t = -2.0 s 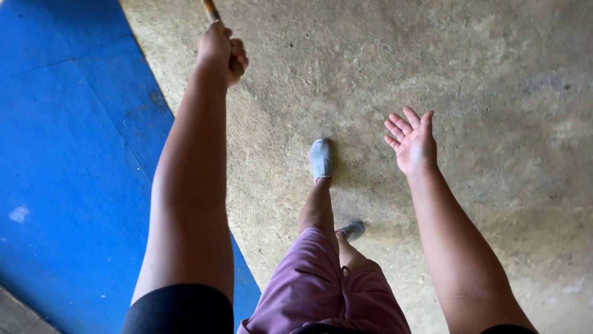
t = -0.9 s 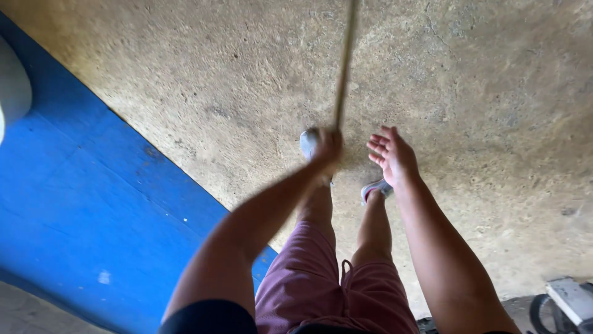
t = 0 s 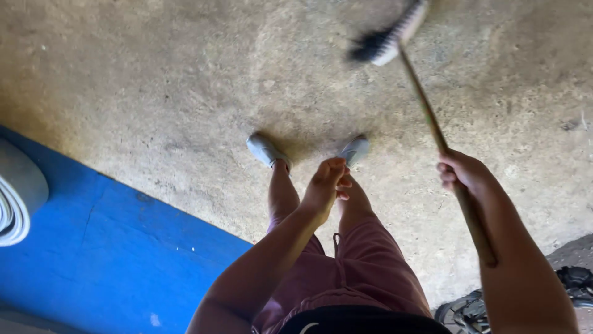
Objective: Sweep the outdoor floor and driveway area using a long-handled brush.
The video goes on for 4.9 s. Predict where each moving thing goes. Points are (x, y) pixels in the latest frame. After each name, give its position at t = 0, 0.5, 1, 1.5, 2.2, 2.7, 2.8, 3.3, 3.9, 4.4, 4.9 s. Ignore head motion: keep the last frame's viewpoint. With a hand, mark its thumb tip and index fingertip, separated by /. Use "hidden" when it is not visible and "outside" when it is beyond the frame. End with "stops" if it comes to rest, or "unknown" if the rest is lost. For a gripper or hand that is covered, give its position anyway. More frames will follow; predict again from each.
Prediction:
long wooden-handled brush: (430, 116) (345, 75) (568, 141) (422, 146) (427, 188) (382, 231) (430, 238) (527, 262) (582, 286) (497, 281) (522, 308)
left hand: (340, 167)/(345, 162) (374, 153)/(373, 145) (404, 158)/(404, 154) (433, 148)/(432, 142) (354, 236)/(356, 224) (377, 258)/(376, 248) (401, 253)/(399, 244) (509, 278)/(505, 271) (521, 289)/(516, 283) (503, 313)/(497, 301) (502, 307)/(496, 300)
right hand: (438, 156)/(441, 157) (357, 103)/(358, 109) (560, 181)/(551, 179) (442, 191)/(433, 178) (428, 242)/(423, 216) (394, 257)/(388, 245) (443, 274)/(433, 272) (520, 313)/(523, 286) (575, 310)/(576, 320) (485, 318)/(486, 301) outside

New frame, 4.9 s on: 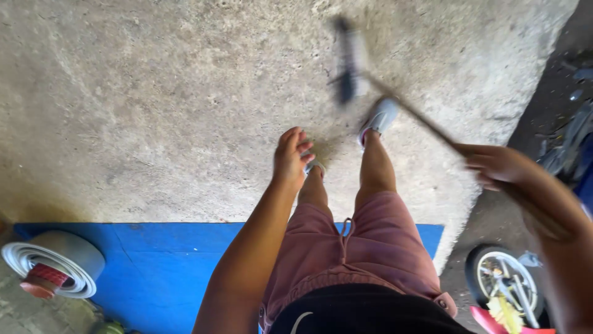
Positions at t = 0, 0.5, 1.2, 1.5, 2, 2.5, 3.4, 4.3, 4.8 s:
long wooden-handled brush: (419, 117) outside outside outside outside outside outside outside outside
left hand: (296, 133)/(298, 129) (368, 72)/(370, 67) outside outside outside outside outside outside outside
right hand: (466, 162)/(456, 149) outside outside outside outside outside outside outside outside

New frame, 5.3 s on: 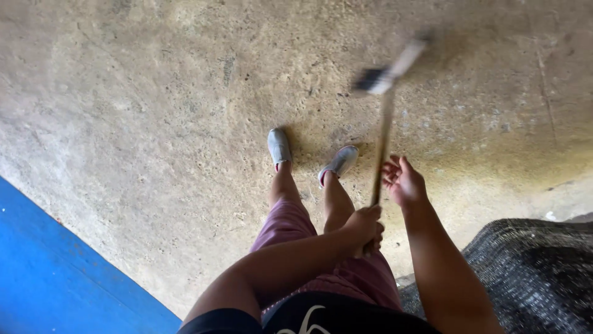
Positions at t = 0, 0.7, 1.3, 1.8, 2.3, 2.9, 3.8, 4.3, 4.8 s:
long wooden-handled brush: (383, 144) (235, 39) outside outside outside outside outside outside (588, 174)
left hand: (371, 202)/(372, 212) (275, 69)/(278, 56) outside outside outside outside outside/(590, 56) outside outside/(590, 67)
right hand: (405, 157)/(392, 158) (274, 77)/(270, 70) outside outside unknown

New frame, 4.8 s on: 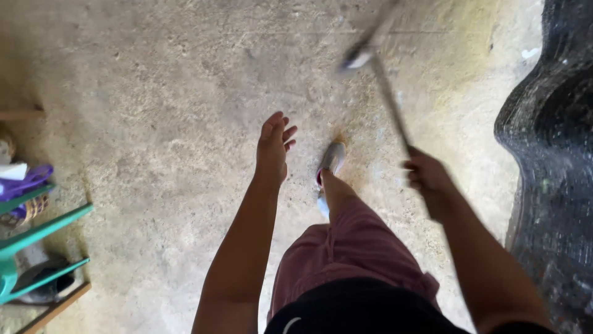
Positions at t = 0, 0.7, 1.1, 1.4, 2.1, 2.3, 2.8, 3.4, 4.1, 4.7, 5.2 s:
long wooden-handled brush: (392, 107) (505, 227) (366, 208) (437, 179) (532, 171) outside (490, 91) outside outside outside outside
left hand: (281, 124)/(282, 116) (274, 235)/(275, 223) (336, 210)/(336, 197) (394, 181)/(391, 169) (524, 130)/(508, 120) (537, 119)/(518, 108) (479, 67)/(469, 63) outside outside outside outside
right hand: (413, 160)/(408, 150) (508, 252)/(508, 255) (400, 243)/(400, 249) (471, 215)/(467, 219) (576, 220)/(564, 223) outside (539, 133)/(538, 138) outside outside outside outside

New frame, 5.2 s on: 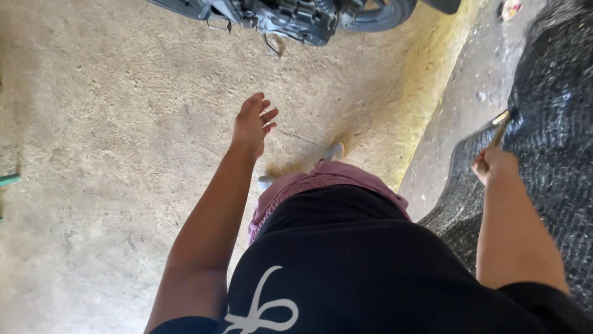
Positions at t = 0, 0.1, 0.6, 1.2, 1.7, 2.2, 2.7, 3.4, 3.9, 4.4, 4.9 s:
long wooden-handled brush: (498, 135) (493, 133) (353, 120) (282, 126) (234, 147) (200, 159) (143, 177) (131, 32) (69, 121) (17, 42) (3, 83)
left hand: (259, 99)/(262, 95) (261, 96)/(265, 90) (254, 84)/(263, 77) (173, 110)/(187, 95) (132, 129)/(149, 112) (103, 160)/(118, 143) (76, 184)/(89, 171) (33, 134)/(49, 129) outside/(2, 122) outside outside
right hand: (482, 152)/(480, 150) (482, 156)/(480, 154) (390, 140)/(383, 143) (304, 136)/(307, 138) (260, 153)/(262, 156) (223, 162)/(225, 168) (172, 184)/(173, 181) (158, 39)/(160, 38) (85, 108)/(90, 108) (40, 58)/(40, 57) (16, 68)/(20, 68)

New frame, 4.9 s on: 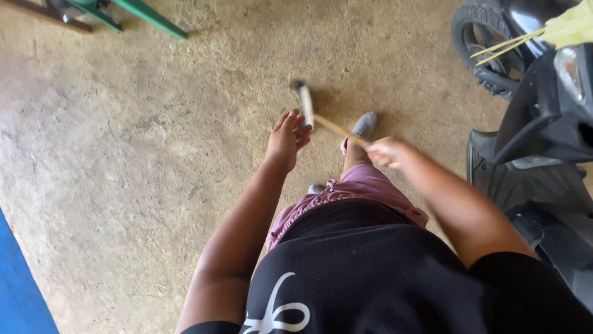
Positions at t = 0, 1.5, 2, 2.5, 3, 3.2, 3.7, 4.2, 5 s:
long wooden-handled brush: (341, 131) outside outside outside outside outside outside outside outside
left hand: (295, 114)/(298, 109) outside outside outside outside outside outside outside outside
right hand: (369, 149)/(371, 152) outside outside outside outside outside outside outside outside

